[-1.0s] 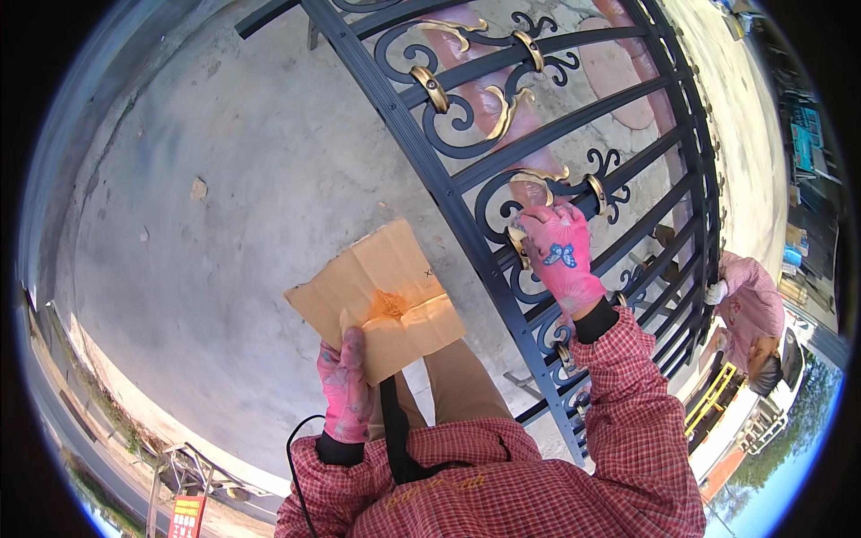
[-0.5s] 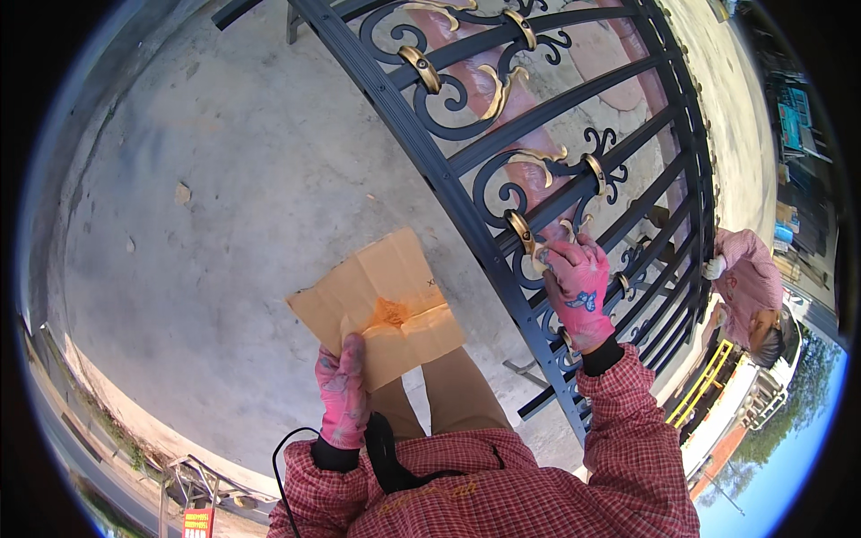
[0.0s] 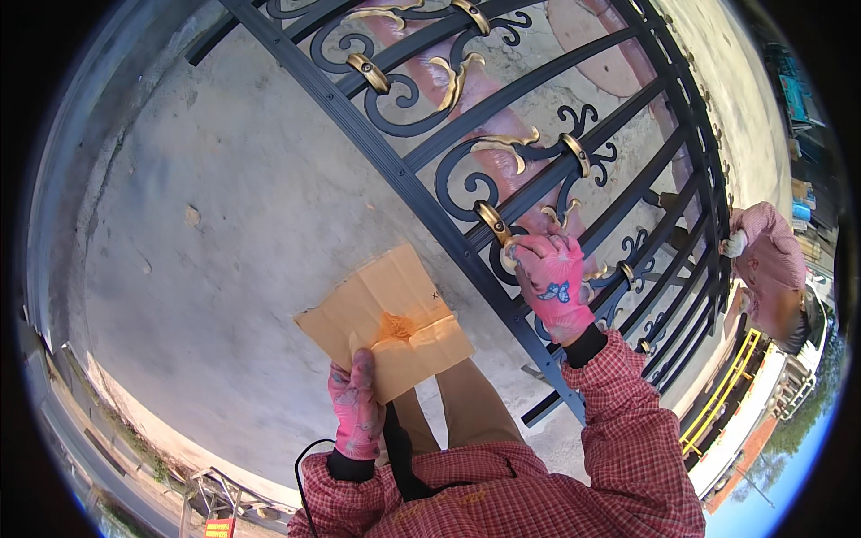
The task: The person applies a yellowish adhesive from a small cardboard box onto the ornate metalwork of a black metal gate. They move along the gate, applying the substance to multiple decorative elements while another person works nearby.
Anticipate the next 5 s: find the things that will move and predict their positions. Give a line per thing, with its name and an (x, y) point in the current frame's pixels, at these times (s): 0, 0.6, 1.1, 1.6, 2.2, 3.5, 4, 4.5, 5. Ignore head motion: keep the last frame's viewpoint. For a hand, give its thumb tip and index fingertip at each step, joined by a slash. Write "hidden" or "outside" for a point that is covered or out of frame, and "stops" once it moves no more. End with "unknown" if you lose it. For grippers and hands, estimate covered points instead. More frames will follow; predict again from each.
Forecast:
stained brown cardboard piece: (386, 323) (408, 325) (445, 313) (471, 322) (459, 318) (455, 320) (453, 317) (467, 315) (479, 316)
small pale applicator sponge: (510, 256) (513, 259) (530, 303) (569, 335) (585, 278) (593, 302) (610, 274) (651, 264) (638, 282)
left hand: (358, 354)/(355, 335) (382, 353)/(379, 334) (419, 340)/(414, 321) (442, 342)/(436, 323) (434, 342)/(424, 319) (434, 345)/(423, 323) (432, 342)/(420, 320) (449, 339)/(436, 316) (463, 339)/(450, 318)
right hand: (524, 264)/(514, 251) (523, 266)/(514, 258) (538, 319)/(544, 295) (573, 343)/(584, 325) (589, 287)/(595, 271) (588, 314)/(594, 301) (608, 288)/(614, 273) (649, 277)/(652, 261) (644, 293)/(640, 279)

